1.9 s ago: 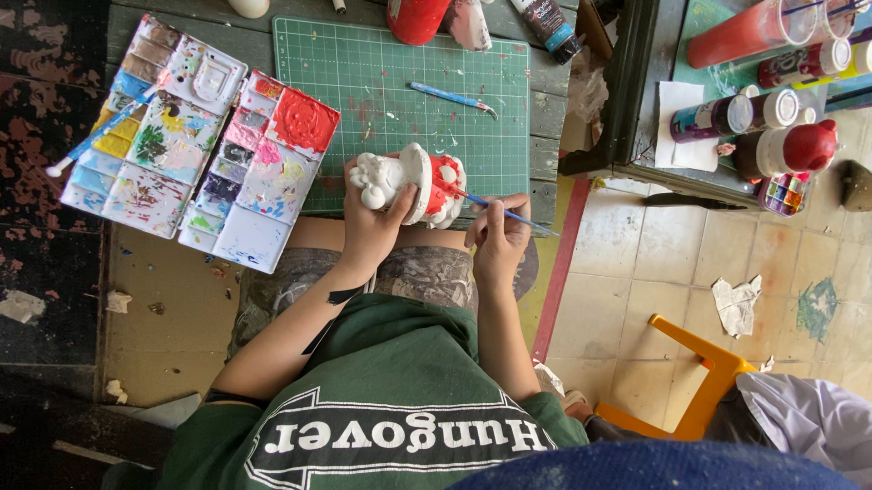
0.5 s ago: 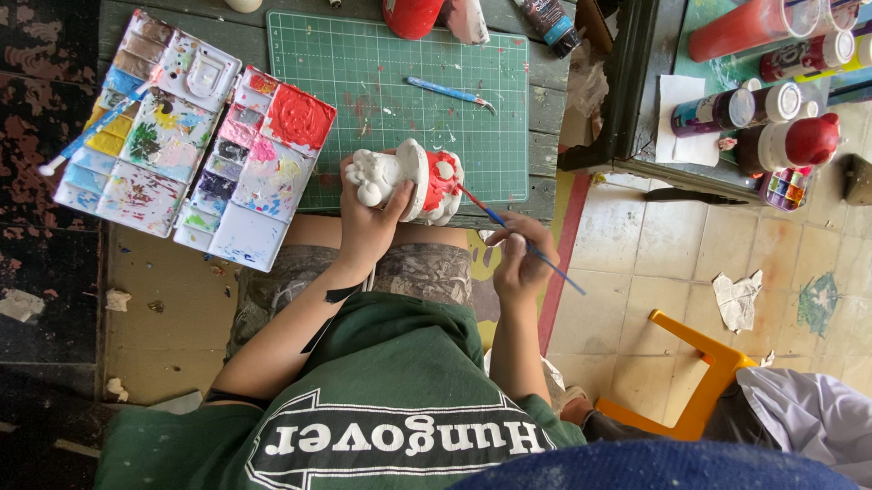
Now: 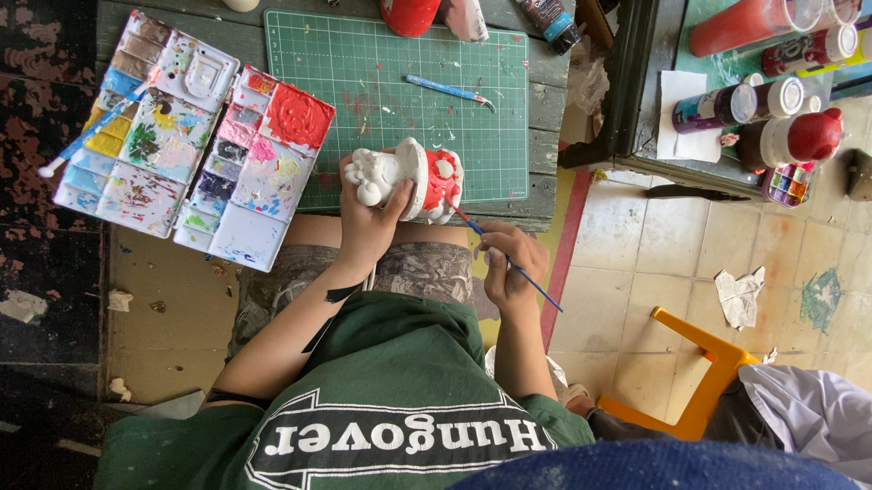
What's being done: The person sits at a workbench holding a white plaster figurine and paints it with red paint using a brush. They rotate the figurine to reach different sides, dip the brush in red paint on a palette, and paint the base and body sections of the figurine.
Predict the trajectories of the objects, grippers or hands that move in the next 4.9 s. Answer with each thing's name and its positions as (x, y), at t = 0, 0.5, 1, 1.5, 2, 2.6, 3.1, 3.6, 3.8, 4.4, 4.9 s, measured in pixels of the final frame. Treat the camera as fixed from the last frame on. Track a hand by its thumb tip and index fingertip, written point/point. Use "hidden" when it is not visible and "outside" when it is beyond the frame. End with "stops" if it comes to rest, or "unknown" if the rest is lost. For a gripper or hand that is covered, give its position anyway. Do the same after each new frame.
thin blue paintbrush with red tip: (504, 256) (505, 253) (521, 227) (531, 210) (515, 194) (521, 185) (519, 202) (520, 198) (530, 195) (525, 213) (529, 211)
right hand: (495, 239)/(491, 238) (495, 230)/(492, 233) (509, 213)/(497, 215) (517, 199)/(503, 205) (489, 185)/(483, 195) (500, 174)/(492, 185) (504, 188)/(497, 196) (506, 185)/(495, 191) (510, 185)/(498, 190) (510, 195)/(499, 199) (522, 201)/(507, 201)

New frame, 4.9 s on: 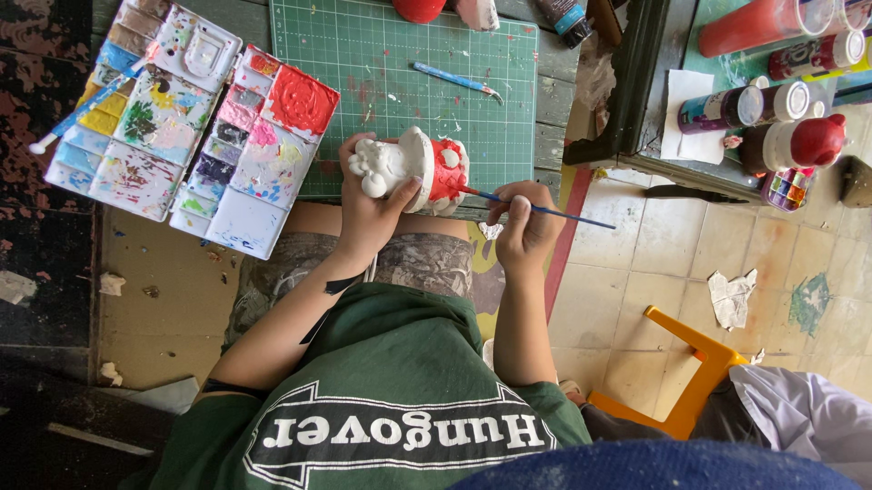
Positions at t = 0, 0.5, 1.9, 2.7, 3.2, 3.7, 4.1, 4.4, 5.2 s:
thin blue paintbrush with red tip: (533, 207) (537, 209) (509, 231) (533, 226) (483, 235) (450, 271) (474, 254) (492, 256) (473, 260)
right hand: (526, 196)/(511, 196) (527, 201)/(514, 197) (496, 201)/(487, 203) (511, 206)/(496, 205) (451, 216)/(460, 214) (433, 249)/(441, 245) (466, 249)/(469, 236) (490, 254)/(485, 236) (458, 233)/(467, 239)

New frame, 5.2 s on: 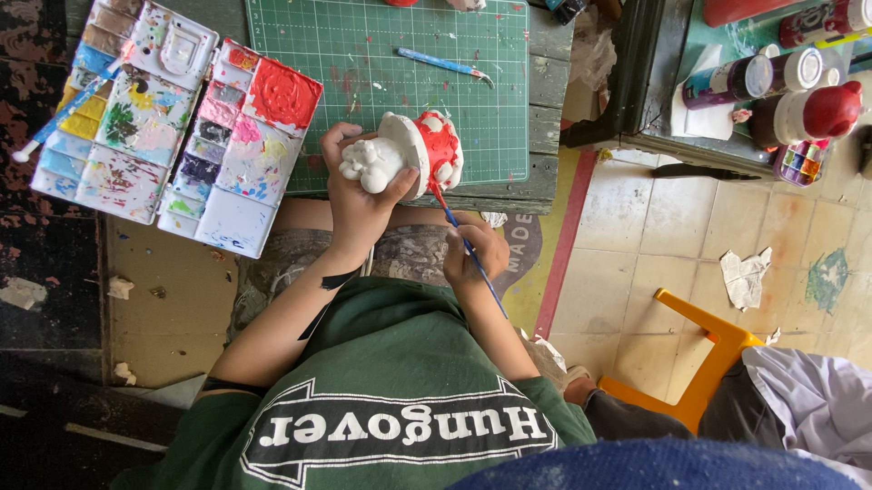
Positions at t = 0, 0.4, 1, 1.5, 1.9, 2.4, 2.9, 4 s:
thin blue paintbrush with red tip: (470, 250) (476, 243) (489, 232) (493, 239) (485, 245) outside hidden (480, 57)
left hand: (417, 166)/(357, 122) (416, 166)/(358, 121) (411, 162)/(358, 119) (409, 160)/(357, 121) (409, 160)/(357, 121) (416, 152)/(369, 116) (429, 161)/(381, 120) (415, 160)/(373, 125)
right hand: (453, 224)/(463, 229) (466, 217)/(474, 222) (469, 212)/(479, 215) (472, 213)/(482, 217) (469, 214)/(477, 220) outside unknown

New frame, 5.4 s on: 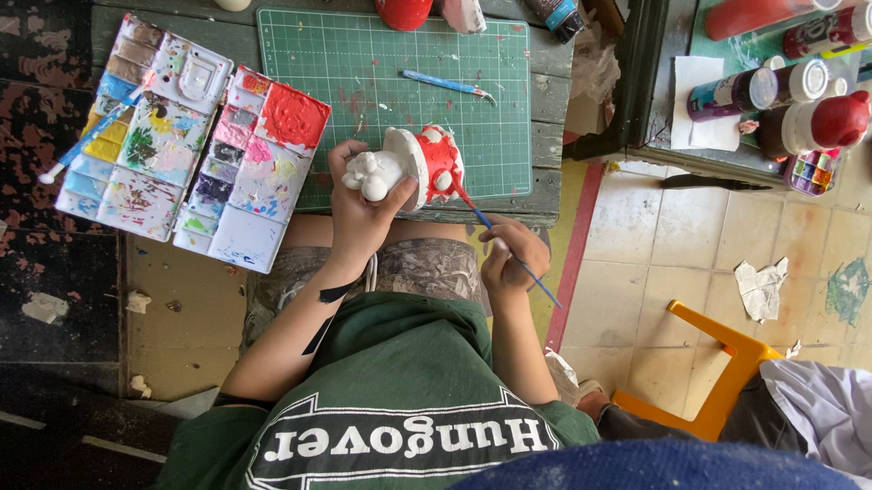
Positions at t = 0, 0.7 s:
thin blue paintbrush with red tip: (508, 246) (533, 218)
right hand: (500, 234)/(500, 230) (532, 211)/(520, 208)

